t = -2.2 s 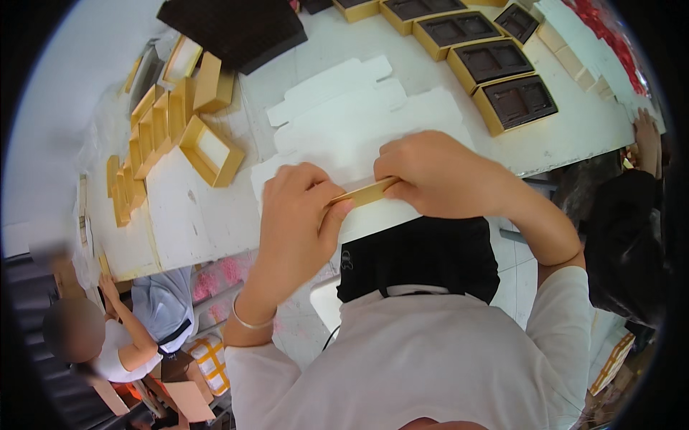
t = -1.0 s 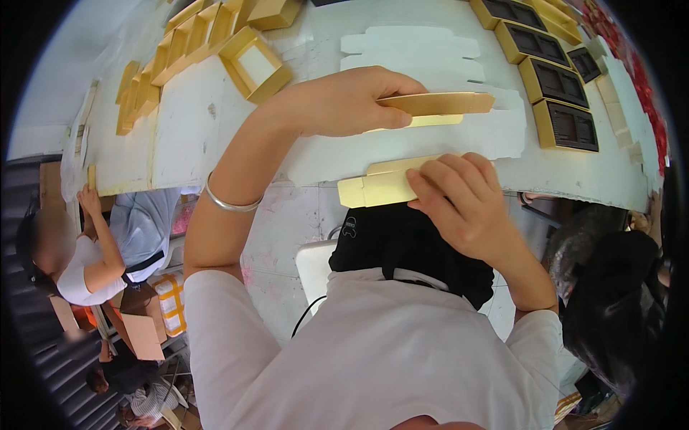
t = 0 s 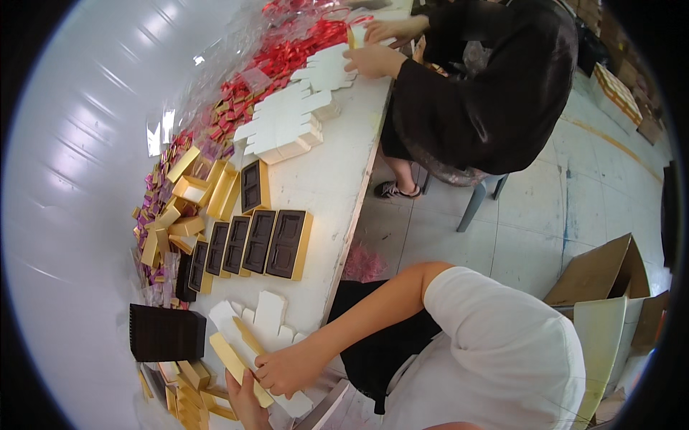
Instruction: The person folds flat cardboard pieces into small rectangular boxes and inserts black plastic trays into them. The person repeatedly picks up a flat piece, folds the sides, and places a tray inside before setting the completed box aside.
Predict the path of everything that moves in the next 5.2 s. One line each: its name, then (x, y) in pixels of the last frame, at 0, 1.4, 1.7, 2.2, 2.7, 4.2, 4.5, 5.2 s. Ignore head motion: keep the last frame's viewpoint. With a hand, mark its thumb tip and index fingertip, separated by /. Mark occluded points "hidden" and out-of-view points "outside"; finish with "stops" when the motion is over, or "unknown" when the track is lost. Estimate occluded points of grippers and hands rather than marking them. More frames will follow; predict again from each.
gold cardboard box: (253, 355) (244, 387) (243, 385) (239, 382) (238, 376) (254, 393) (249, 389) (243, 397)
left hand: (247, 369)/(234, 357) (305, 372)/(299, 375) (300, 373)/(289, 370) (283, 375)/(277, 369) (297, 374)/(282, 370) (307, 393)/(296, 389) (308, 380)/(301, 378) (290, 383)/(276, 376)
right hand: (295, 402)/(286, 391) (324, 359)/(291, 372) (325, 355)/(297, 364) (302, 367)/(281, 363) (310, 360)/(293, 361) (319, 367)/(299, 366) (317, 361)/(301, 364) (303, 377)/(292, 374)

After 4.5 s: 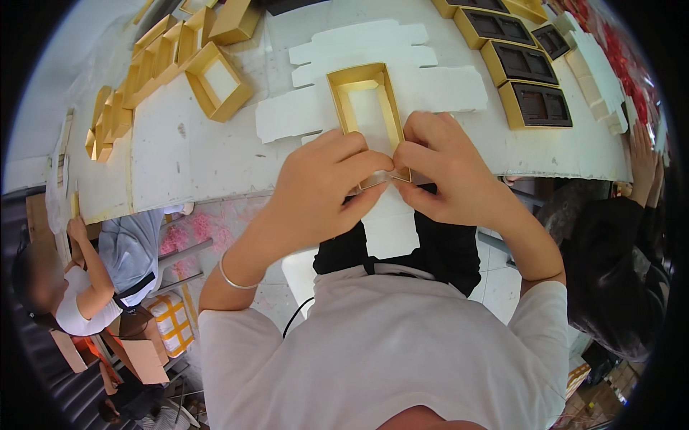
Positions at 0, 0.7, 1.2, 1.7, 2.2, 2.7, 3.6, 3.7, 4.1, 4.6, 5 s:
gold cardboard box: (368, 124) (358, 124) (360, 118) (459, 69) (384, 70) (388, 107) (386, 107) (386, 107) (385, 107) (383, 114) (379, 116)
black plastic tray: hidden hidden hidden hidden hidden hidden (426, 126) (398, 108) (426, 93) (385, 108) (379, 111)
left hand: (369, 185)/(375, 177) (368, 169)/(367, 140) (375, 191)/(374, 166) (229, 390)/(294, 311) (277, 385)/(333, 305) (341, 149)/(341, 80) (339, 116)/(375, 64) (322, 90)/(340, 40) (357, 162)/(341, 50) (342, 153)/(351, 77) (343, 151)/(346, 77)
right hand: (409, 186)/(404, 170) (392, 184)/(391, 167) (401, 190)/(391, 180) (472, 162)/(462, 153) outside outside (369, 50)/(351, 63) (376, 38)/(355, 35) (445, 113)/(412, 78) (460, 132)/(424, 100) (447, 147)/(417, 108)

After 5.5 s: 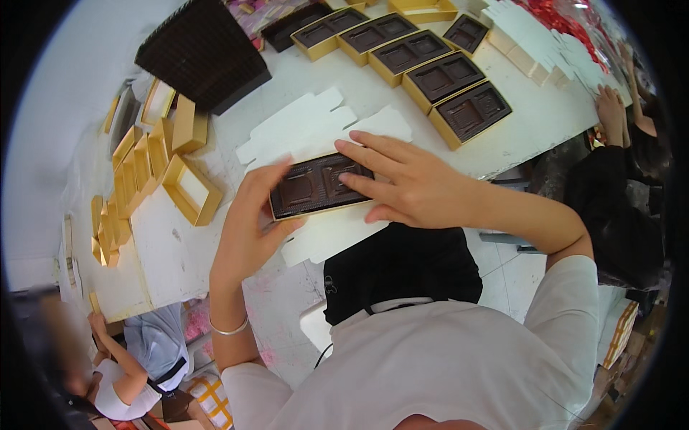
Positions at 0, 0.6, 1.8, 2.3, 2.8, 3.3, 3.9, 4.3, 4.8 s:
gold cardboard box: (323, 186) (417, 45) (425, 58) stops
gold cardboard box: (318, 174) (318, 174) (308, 160) (288, 199) (333, 198) (328, 209) (309, 174) (326, 198) (319, 192)
black plastic tray: (323, 184) (417, 32) (424, 51) stops
left hand: (305, 226)/(288, 162) (334, 258)/(316, 226) (302, 189)/(293, 179) (273, 212)/(236, 150) (310, 190)/(335, 151) (316, 202)/(332, 171) (325, 260)/(302, 206) (332, 294)/(338, 225) (350, 245)/(345, 240)
right hand: (370, 213)/(351, 180) (421, 159)/(398, 112) (340, 167)/(338, 165) (350, 268)/(325, 244) (339, 232)/(338, 215) (347, 236)/(347, 224) (349, 190)/(338, 184) (364, 244)/(371, 223) (361, 243)/(350, 222)

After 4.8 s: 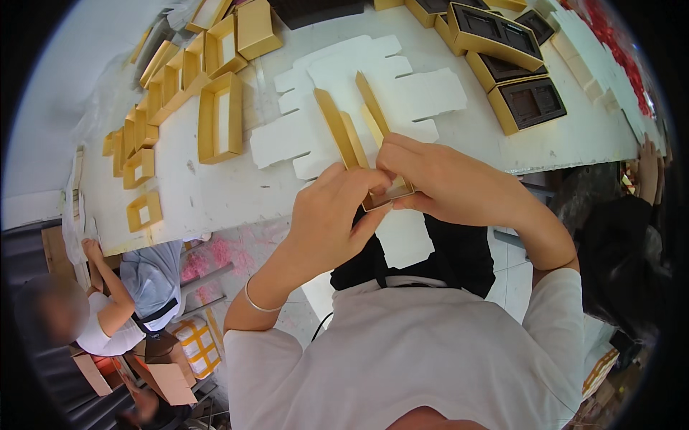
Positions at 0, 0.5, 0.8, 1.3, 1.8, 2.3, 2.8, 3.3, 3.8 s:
gold cardboard box: (364, 140) (367, 140) (362, 135) (364, 136) (373, 107) (372, 124) (361, 128) (352, 124) (357, 120)
left hand: (383, 206)/(381, 198) (393, 211)/(388, 189) (378, 180)/(364, 155) (379, 204)/(375, 198) (340, 178)/(339, 146) (368, 198)/(366, 167) (364, 189)/(354, 177) (377, 184)/(374, 173) (371, 169)/(362, 144)
right hand: (396, 204)/(392, 179) (413, 206)/(395, 185) (386, 207)/(386, 162) (400, 202)/(391, 187) (424, 151)/(413, 129) (450, 161)/(389, 144) (397, 191)/(414, 166) (429, 204)/(395, 178) (383, 173)/(386, 150)

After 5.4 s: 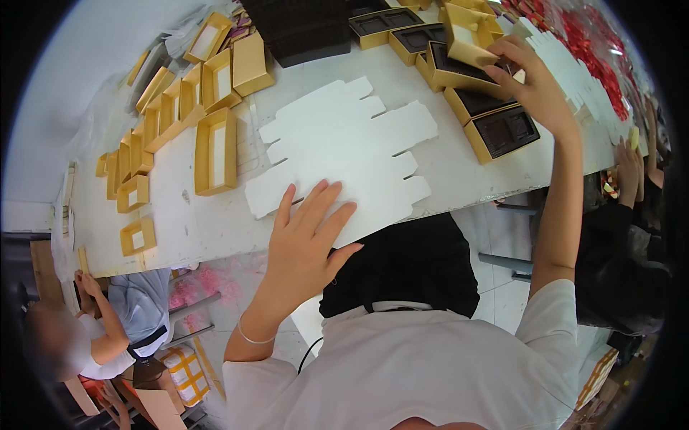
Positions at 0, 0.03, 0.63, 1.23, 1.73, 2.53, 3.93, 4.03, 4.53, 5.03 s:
gold cardboard box: (474, 35) (470, 37) (340, 175) (352, 173) (354, 167) (371, 175) (343, 196) (340, 195) (441, 63) (476, 38)
black plastic tray: hidden hidden hidden (390, 21) (382, 10) (369, 171) (348, 192) (346, 191) (446, 55) (477, 32)
short stack of black plastic trays: hidden hidden (360, 8) (389, 25) (381, 14) stops
left hand: (361, 251)/(349, 204) (361, 252)/(349, 204) (327, 214)/(313, 141) (326, 217)/(306, 157) (331, 212)/(312, 151) (346, 220)/(333, 154) (316, 224)/(313, 165) (316, 223)/(313, 166) (322, 235)/(288, 170) (341, 240)/(342, 199)
right hand: (493, 63)/(492, 53) (491, 63)/(491, 52) (377, 6)/outside (427, 22)/(406, 18) (408, 20)/(410, 15) (376, 168)/(357, 135) (404, 221)/(377, 177) (394, 241)/(374, 179) (479, 118)/(487, 74) (443, 188)/(447, 153)

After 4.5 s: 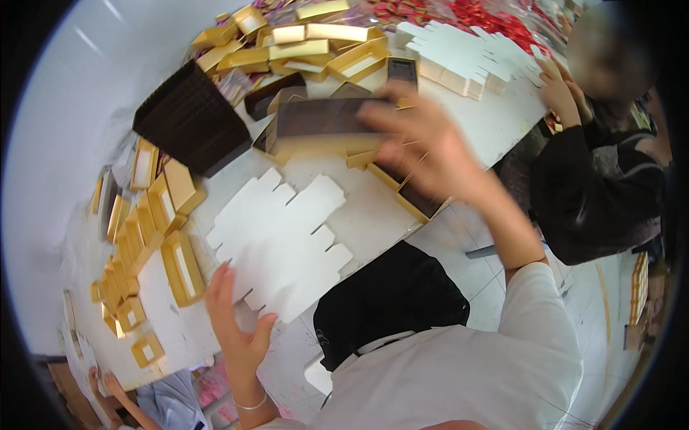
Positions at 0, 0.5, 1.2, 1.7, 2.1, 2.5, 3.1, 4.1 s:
gold cardboard box: (328, 124) (358, 76) stops
gold cardboard box: (278, 245) (278, 245) (276, 242) (270, 237) (268, 232) (254, 234) (293, 273) (293, 265)
black plastic tray: (328, 115) (357, 70) stops
left hand: (285, 311)/(238, 268) (307, 308)/(292, 276) (278, 294)/(275, 287) (275, 268)/(268, 266) (278, 273)/(271, 268) (258, 294)/(237, 275) (270, 253)/(277, 229) (269, 252)/(273, 226)
right hand: (379, 159)/(368, 115) (373, 235)/(360, 206) (340, 267)/(326, 247) (311, 245)/(304, 240) (307, 252)/(300, 249) (276, 273)/(281, 263) (348, 292)/(336, 287) (317, 273)/(305, 272)

